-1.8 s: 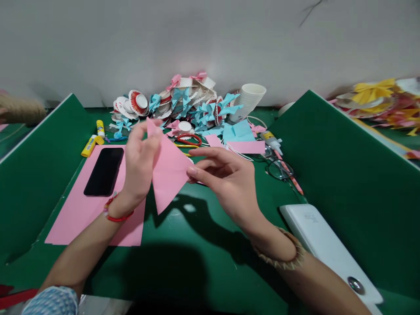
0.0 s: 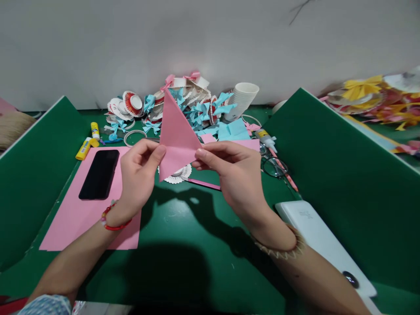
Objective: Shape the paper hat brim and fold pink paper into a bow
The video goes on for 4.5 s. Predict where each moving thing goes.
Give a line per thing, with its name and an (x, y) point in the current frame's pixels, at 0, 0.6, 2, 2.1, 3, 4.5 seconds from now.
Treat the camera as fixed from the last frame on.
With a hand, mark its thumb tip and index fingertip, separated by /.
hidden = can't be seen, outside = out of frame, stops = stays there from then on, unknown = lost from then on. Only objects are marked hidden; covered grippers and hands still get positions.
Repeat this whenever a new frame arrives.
folded pink paper square: (176, 143) (188, 131) (176, 163) (172, 164) (189, 130) (162, 175)
left hand: (166, 147)/(165, 157) (172, 156)/(170, 161) (163, 151)/(155, 170) (159, 146)/(149, 172) (171, 153)/(169, 150) (147, 135)/(161, 145)
right hand: (197, 151)/(200, 150) (206, 142)/(210, 141) (196, 156)/(200, 162) (193, 159)/(198, 165) (207, 143)/(211, 150) (183, 180)/(193, 185)

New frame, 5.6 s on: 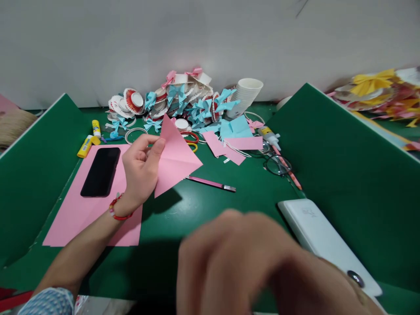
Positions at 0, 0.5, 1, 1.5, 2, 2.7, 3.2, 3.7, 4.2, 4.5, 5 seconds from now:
folded pink paper square: (175, 159) (180, 161) (177, 160) (182, 168) (184, 183) (200, 189) (199, 196) (196, 200) (197, 198) (206, 189) (200, 200)
pink craft knife: (211, 183) (211, 183) (211, 183) (211, 183) (211, 183) (211, 183) (211, 183) (211, 183) (211, 183) (211, 179) (211, 172)
left hand: (166, 138)/(165, 149) (174, 142)/(171, 149) (169, 140)/(167, 138) (180, 163)/(176, 158) (178, 180)/(175, 184) (182, 190)/(181, 196) (189, 193)/(188, 199) (188, 194)/(186, 201) (185, 195)/(183, 201) (183, 194)/(181, 200) (182, 191)/(184, 189)

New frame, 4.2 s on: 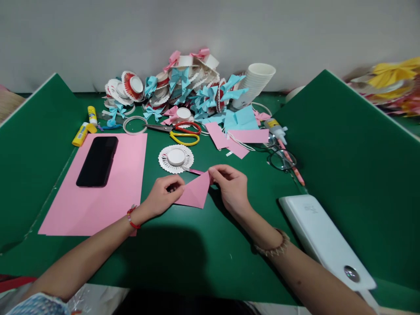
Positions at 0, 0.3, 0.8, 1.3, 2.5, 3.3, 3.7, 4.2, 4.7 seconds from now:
folded pink paper square: (196, 191) (206, 182) (200, 193) (179, 170) (181, 168) (190, 173) (187, 173) (187, 173) (186, 177)
pink craft knife: (196, 171) (203, 169) (214, 164) (221, 156) (235, 159) stops
left hand: (184, 187)/(182, 193) (182, 187)/(180, 193) (181, 184)/(183, 181) (169, 170)/(170, 173) (171, 168)/(172, 168) (179, 178)/(177, 170) (177, 180)/(176, 167) (175, 178)/(175, 170) (177, 181)/(178, 175)
right hand: (209, 169)/(210, 171) (225, 160)/(225, 164) (215, 166)/(216, 170) (211, 169)/(208, 171) (202, 175)/(209, 177) (199, 178)/(201, 168) (198, 179)/(200, 166) (198, 180)/(200, 171) (199, 181)/(195, 179)

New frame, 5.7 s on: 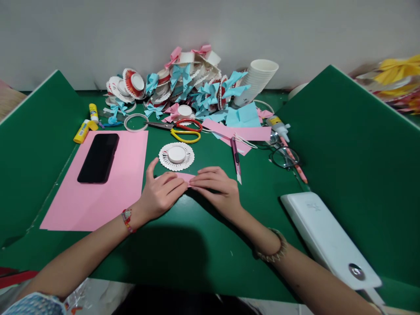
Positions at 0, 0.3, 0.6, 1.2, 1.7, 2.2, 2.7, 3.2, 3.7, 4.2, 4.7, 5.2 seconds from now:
folded pink paper square: (186, 179) (187, 177) (190, 175) (190, 176) (190, 172) (190, 171) (185, 193) (183, 180) (183, 174) (187, 180) (191, 195) (196, 188)
left hand: (182, 186)/(187, 186) (175, 177)/(178, 178) (169, 168)/(170, 172) (159, 158)/(161, 162) (172, 177)/(182, 165) (179, 184)/(181, 167) (178, 189)/(190, 179) (174, 176)/(182, 169) (176, 173)/(174, 171) (164, 174)/(170, 170) (189, 191)/(185, 185) (191, 187)/(190, 189)
right hand: (193, 186)/(189, 186) (200, 177)/(199, 180) (211, 167)/(207, 169) (218, 162)/(209, 170) (218, 163)/(216, 182) (215, 164)/(211, 179) (203, 176)/(205, 193) (188, 199)/(185, 175) (201, 174)/(201, 172) (209, 173)/(207, 173) (213, 183)/(211, 195) (195, 185)/(203, 165)

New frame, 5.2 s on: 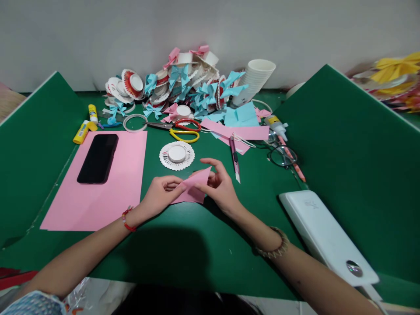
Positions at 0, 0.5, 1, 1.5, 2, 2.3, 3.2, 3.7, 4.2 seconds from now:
folded pink paper square: (194, 187) (199, 188) (197, 193) (196, 190) (205, 186) (206, 181) (201, 192) (187, 168) (184, 176)
left hand: (189, 187)/(189, 188) (189, 188)/(191, 191) (191, 188)/(192, 192) (189, 188)/(190, 187) (191, 188)/(188, 189) (191, 187)/(187, 189) (189, 191)/(186, 196) (185, 182)/(179, 165) (179, 175)/(183, 168)
right hand: (193, 184)/(202, 164) (194, 181)/(200, 169) (193, 182)/(197, 179) (206, 166)/(202, 169) (214, 162)/(211, 162) (199, 173)/(201, 173) (214, 161)/(209, 165) (194, 177)/(198, 183) (186, 191)/(198, 194)

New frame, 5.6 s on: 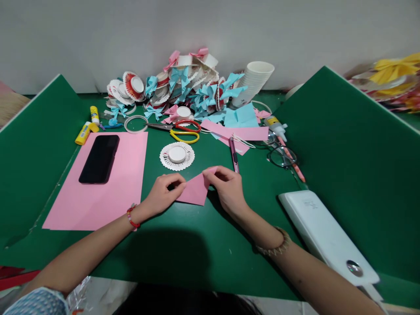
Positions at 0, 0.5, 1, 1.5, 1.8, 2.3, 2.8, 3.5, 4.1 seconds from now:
folded pink paper square: (196, 189) (206, 178) (197, 188) (180, 166) (189, 169) (190, 176) (186, 173) (189, 176) (188, 181)
left hand: (186, 184)/(185, 191) (171, 175)/(170, 183) (187, 186)/(183, 195) (171, 171)/(167, 179) (179, 176)/(179, 184) (181, 179)/(175, 155) (173, 174)/(175, 171) (176, 185)/(187, 183) (173, 186)/(181, 191)
right hand: (204, 172)/(205, 178) (226, 160)/(225, 167) (211, 167)/(207, 171) (197, 176)/(193, 175) (196, 178)/(202, 167) (201, 176)/(202, 171) (202, 173)/(200, 170) (203, 182)/(191, 183) (196, 186)/(191, 188)

